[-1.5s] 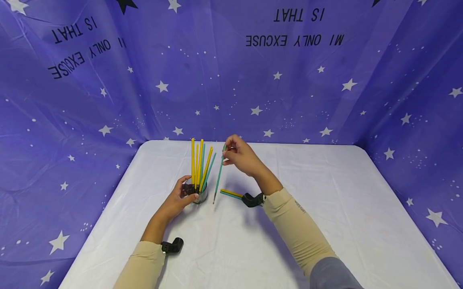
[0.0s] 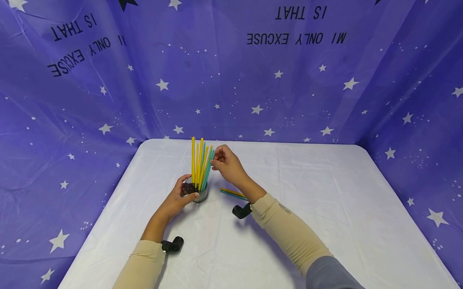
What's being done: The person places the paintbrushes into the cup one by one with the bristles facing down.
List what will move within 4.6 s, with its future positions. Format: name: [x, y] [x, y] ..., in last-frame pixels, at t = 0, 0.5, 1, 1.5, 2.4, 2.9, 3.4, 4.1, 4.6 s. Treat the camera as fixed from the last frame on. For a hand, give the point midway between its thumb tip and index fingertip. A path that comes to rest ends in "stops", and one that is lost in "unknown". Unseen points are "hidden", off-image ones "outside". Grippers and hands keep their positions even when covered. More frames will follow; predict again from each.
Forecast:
thick yellow paintbrush: [242, 195] [242, 195] [242, 195] [242, 195] [247, 194] [247, 188] [243, 189] [227, 187] [218, 171]
right hand: [212, 159] [213, 175] [220, 184] [223, 190] [226, 187] [225, 176] [226, 168] [225, 158] [228, 145]

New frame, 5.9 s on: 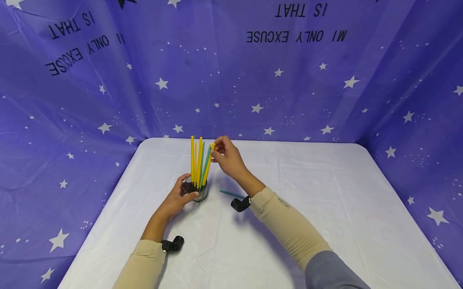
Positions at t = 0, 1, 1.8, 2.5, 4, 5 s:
thin teal paintbrush: [240, 197] [240, 197] [240, 197] [241, 196] [229, 179] [212, 167]
right hand: [212, 149] [217, 180] [222, 193] [225, 191] [224, 152] [221, 144]

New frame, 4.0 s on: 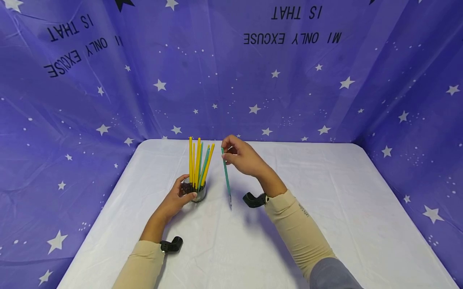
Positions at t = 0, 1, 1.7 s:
thin teal paintbrush: [227, 179] [211, 167] [208, 172]
right hand: [222, 153] [219, 145] [213, 155]

